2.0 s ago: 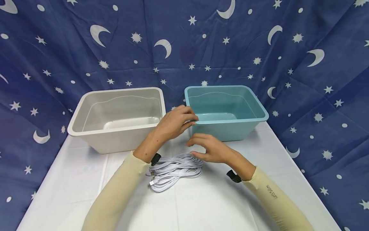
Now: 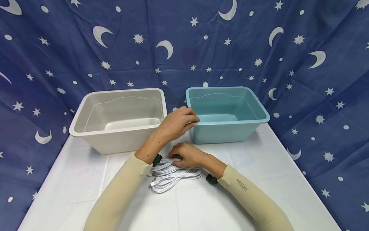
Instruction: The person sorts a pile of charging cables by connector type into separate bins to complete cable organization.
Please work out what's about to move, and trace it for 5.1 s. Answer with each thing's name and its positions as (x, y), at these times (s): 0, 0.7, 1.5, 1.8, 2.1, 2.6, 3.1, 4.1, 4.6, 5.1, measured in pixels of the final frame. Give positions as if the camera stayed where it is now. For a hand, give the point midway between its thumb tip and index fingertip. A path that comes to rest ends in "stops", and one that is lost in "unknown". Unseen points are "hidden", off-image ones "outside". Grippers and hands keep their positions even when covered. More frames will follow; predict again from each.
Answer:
coiled white charging cable: (175, 162) (176, 160) (180, 158) (184, 157) (188, 157) (195, 152) (202, 140) (219, 116) (224, 113) (212, 121)
right hand: (170, 161) (173, 158) (180, 157) (186, 156) (190, 155) (198, 151) (206, 140) (222, 115) (227, 111) (225, 113)

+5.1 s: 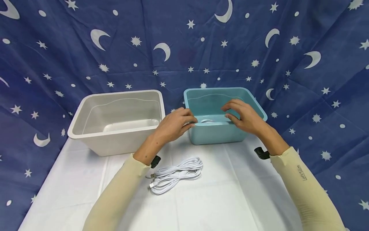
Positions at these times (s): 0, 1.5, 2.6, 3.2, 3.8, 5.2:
right hand: (223, 114) (203, 139) (182, 161) (175, 167) (172, 169) (179, 164)

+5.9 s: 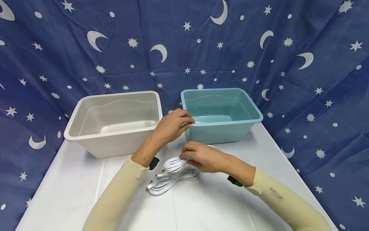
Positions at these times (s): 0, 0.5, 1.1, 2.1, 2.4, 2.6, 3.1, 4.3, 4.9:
coiled white charging cable: (186, 160) (190, 156) (200, 148) (218, 120) (222, 115) (224, 112) (225, 113) (221, 121) (221, 121)
right hand: (184, 161) (189, 157) (198, 149) (217, 120) (221, 115) (223, 113) (224, 111) (214, 127) (206, 140)

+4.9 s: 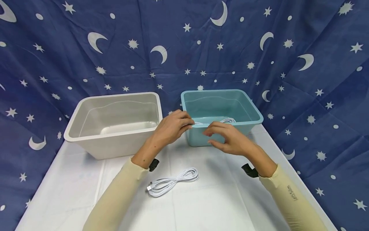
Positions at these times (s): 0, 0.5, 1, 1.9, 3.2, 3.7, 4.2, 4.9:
coiled white charging cable: (172, 181) (172, 181) (172, 181) (172, 181) (173, 182) (174, 179) (179, 174) (186, 168)
right hand: (206, 141) (197, 149) (189, 157) (176, 174) (172, 181) (174, 178) (179, 173) (187, 165)

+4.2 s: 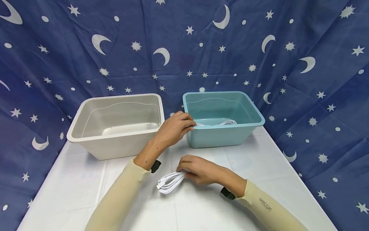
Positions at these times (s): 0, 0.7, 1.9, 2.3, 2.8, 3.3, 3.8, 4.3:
coiled white charging cable: (180, 175) (188, 169) (202, 150) (209, 142) (215, 129) (221, 120) (222, 117) (214, 124)
right hand: (181, 174) (189, 166) (205, 149) (211, 141) (217, 128) (223, 119) (223, 116) (223, 115)

